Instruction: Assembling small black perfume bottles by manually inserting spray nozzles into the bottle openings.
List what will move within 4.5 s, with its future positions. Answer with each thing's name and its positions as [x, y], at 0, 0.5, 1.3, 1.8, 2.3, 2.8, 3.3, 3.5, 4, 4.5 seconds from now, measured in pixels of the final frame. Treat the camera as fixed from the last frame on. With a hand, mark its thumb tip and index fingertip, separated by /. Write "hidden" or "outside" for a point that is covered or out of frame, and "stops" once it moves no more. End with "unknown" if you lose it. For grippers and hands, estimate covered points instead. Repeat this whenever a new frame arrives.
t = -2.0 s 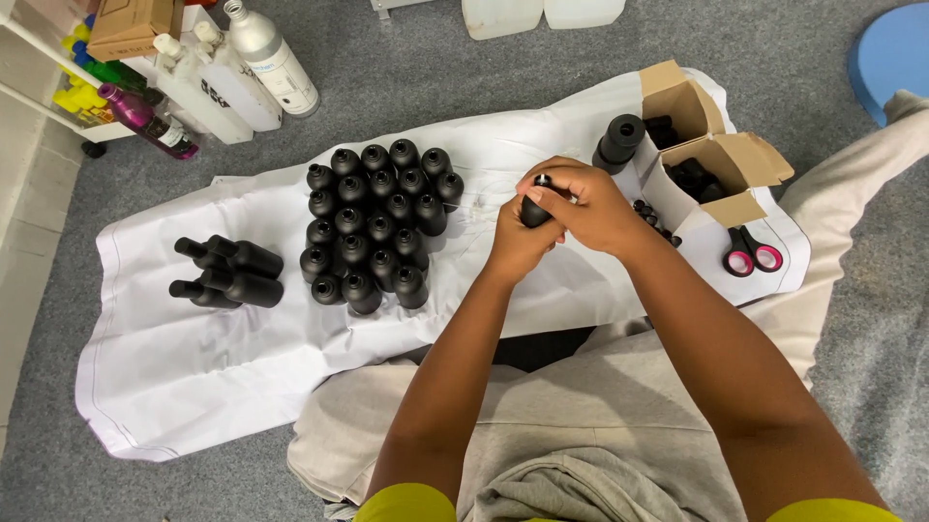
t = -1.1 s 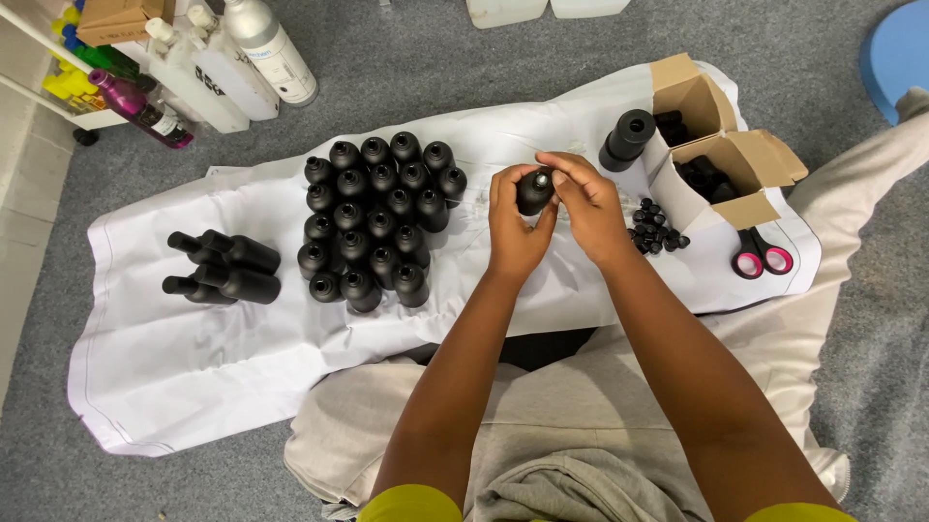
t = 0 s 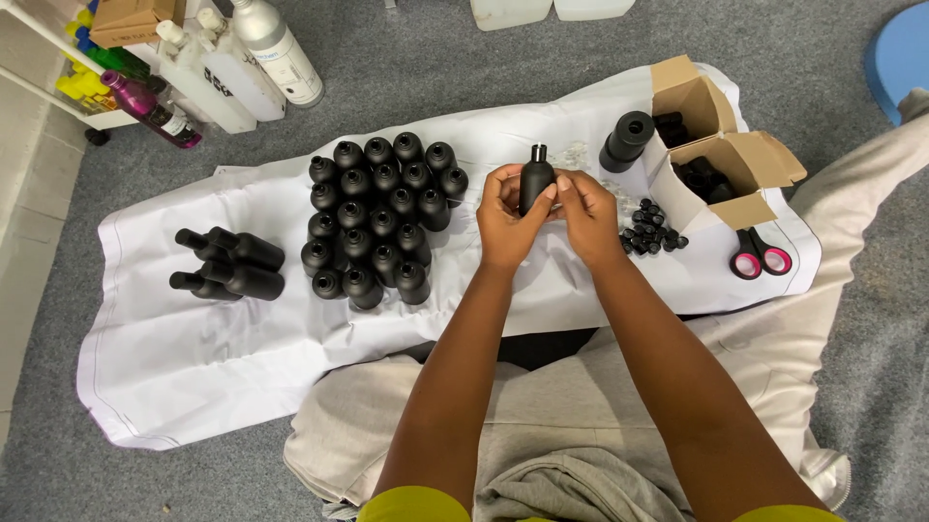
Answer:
left hand: [551, 190]/[523, 166] [516, 177]/[539, 185] [524, 181]/[535, 182] [559, 197]/[539, 177] [562, 206]/[535, 181] [562, 193]/[545, 162] [562, 204]/[536, 177] [560, 198]/[538, 171] [559, 200]/[538, 167] [566, 207]/[551, 170]
right hand: [563, 178]/[544, 176] [559, 179]/[555, 162] [566, 172]/[548, 175] [564, 174]/[552, 173] [558, 175]/[551, 180] [565, 173]/[553, 160] [556, 178]/[555, 167] stops

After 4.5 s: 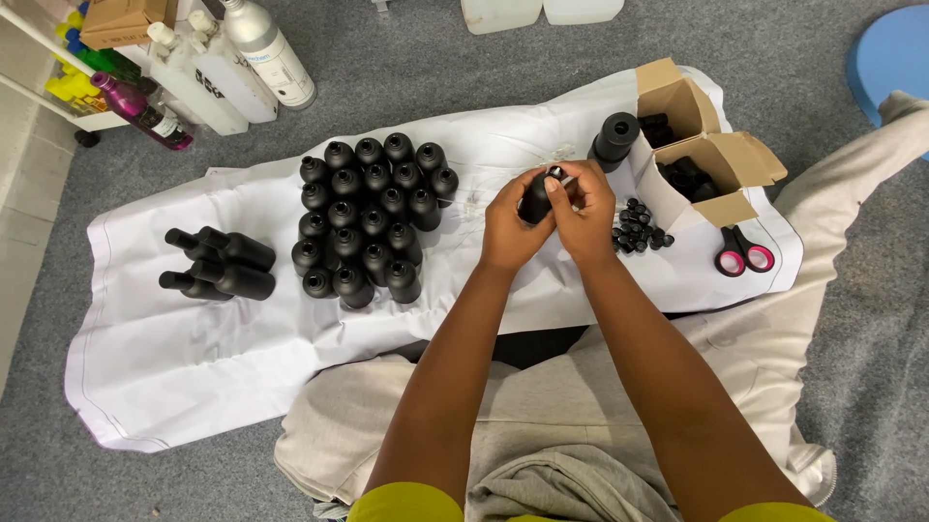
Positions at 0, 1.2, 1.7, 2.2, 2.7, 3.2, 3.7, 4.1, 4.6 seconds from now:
black cylindrical pressing tool: [613, 141] [646, 78] [569, 148] [547, 167] [529, 160] [526, 155] [526, 156] [539, 152] [598, 115]
left hand: [560, 204]/[545, 168] [559, 210]/[547, 195] [554, 208]/[545, 197] [552, 204]/[541, 207] [544, 205]/[533, 206] [540, 202]/[529, 205] [541, 200]/[531, 205] [547, 198]/[536, 204] [550, 195]/[539, 193]
right hand: [551, 178]/[553, 164] [686, 57]/[675, 33] [585, 101]/[578, 99] [549, 122]/[551, 120] [519, 108]/[521, 123] [518, 113]/[515, 121] [520, 117]/[515, 121] [539, 99]/[539, 105] [584, 103]/[599, 71]

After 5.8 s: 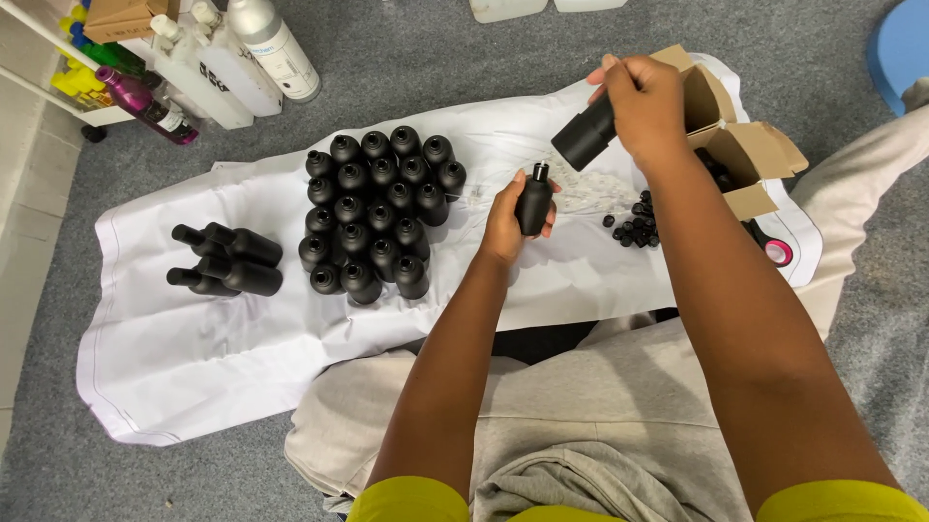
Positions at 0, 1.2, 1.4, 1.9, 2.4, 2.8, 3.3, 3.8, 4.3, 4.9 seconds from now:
small black perfume bottle with spray nozzle: [533, 203] [536, 213] [536, 213] [533, 210] [536, 208] [534, 201] [545, 196] [528, 192] [545, 179] [541, 173]
black cylindrical pressing tool: [592, 126] [557, 153] [555, 154] [553, 155] [591, 106] [601, 116] [612, 130] [623, 144] stops
left hand: [515, 171]/[557, 190] [523, 183]/[557, 206] [522, 184]/[553, 204] [518, 182]/[550, 204] [521, 181]/[555, 204] [551, 197]/[555, 188] [574, 210]/[550, 177] [551, 187]/[525, 175] [551, 192]/[540, 166] [560, 189]/[530, 160]
right hand: [609, 63]/[592, 83] [544, 113]/[556, 126] [545, 113]/[556, 127] [549, 111]/[559, 128] [594, 49]/[601, 70] [591, 111]/[608, 115] [592, 123]/[596, 123] [540, 179]/[537, 168] [561, 144]/[551, 153] [566, 121]/[553, 145]

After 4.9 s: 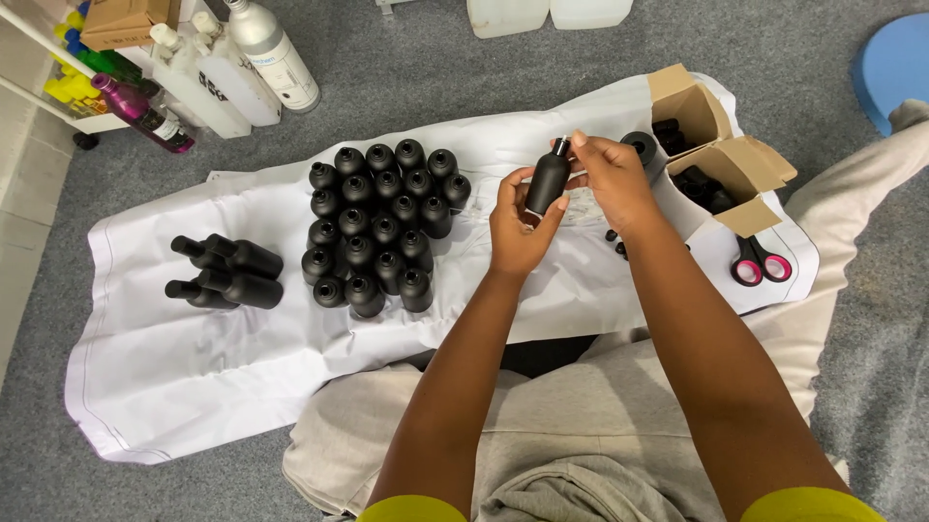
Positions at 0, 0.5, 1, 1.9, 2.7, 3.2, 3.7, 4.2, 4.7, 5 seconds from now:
small black perfume bottle with spray nozzle: [547, 181] [545, 200] [537, 197] [540, 203] [551, 207] [545, 209] [541, 210] [539, 210] [550, 210] [540, 207]
black cylindrical pressing tool: [634, 152] [634, 152] [619, 198] [601, 134] [561, 138] [550, 152] [546, 157] [540, 156] [590, 117] [603, 115]
left hand: [567, 198]/[536, 169] [567, 209]/[550, 182] [570, 205]/[542, 180] [569, 212]/[547, 184] [570, 220]/[553, 189] [565, 219]/[555, 202] [559, 220]/[552, 214] [556, 221]/[550, 212] [569, 225]/[562, 197] [559, 223]/[541, 193]
right hand: [574, 130]/[559, 153] [550, 169]/[541, 166] [596, 193]/[618, 153] [622, 104]/[619, 82] [576, 81]/[563, 97] [534, 115]/[541, 112] [530, 122]/[539, 121] [526, 128]/[536, 121] [583, 75]/[604, 68] [580, 114]/[611, 81]

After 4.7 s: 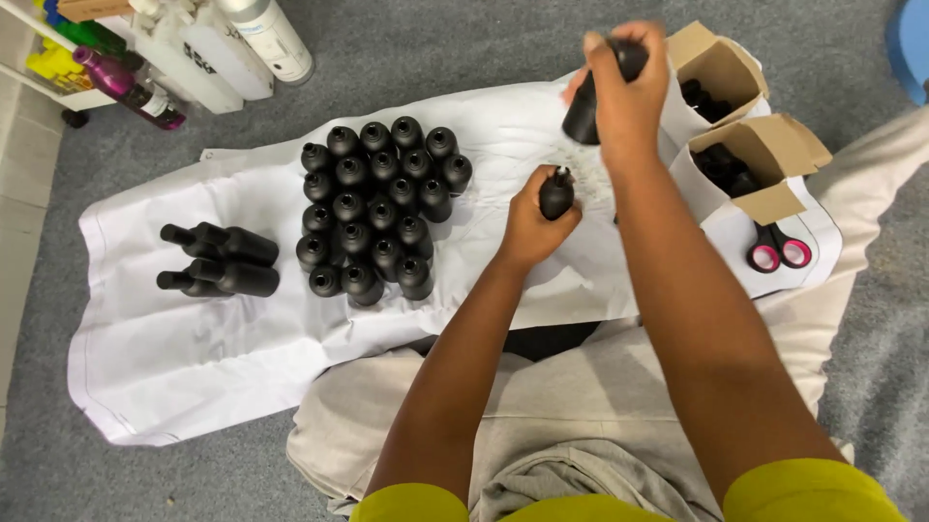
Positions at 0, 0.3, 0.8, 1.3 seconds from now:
small black perfume bottle with spray nozzle: [556, 194] [545, 191] [547, 196] [525, 203]
black cylindrical pressing tool: [599, 94] [613, 90] [626, 120] hidden
left hand: [576, 209]/[569, 180] [565, 208]/[547, 176] [552, 202]/[567, 159] [507, 184]/[539, 175]
right hand: [593, 46]/[616, 37] [589, 89]/[624, 51] [610, 138]/[623, 95] [619, 118]/[621, 104]

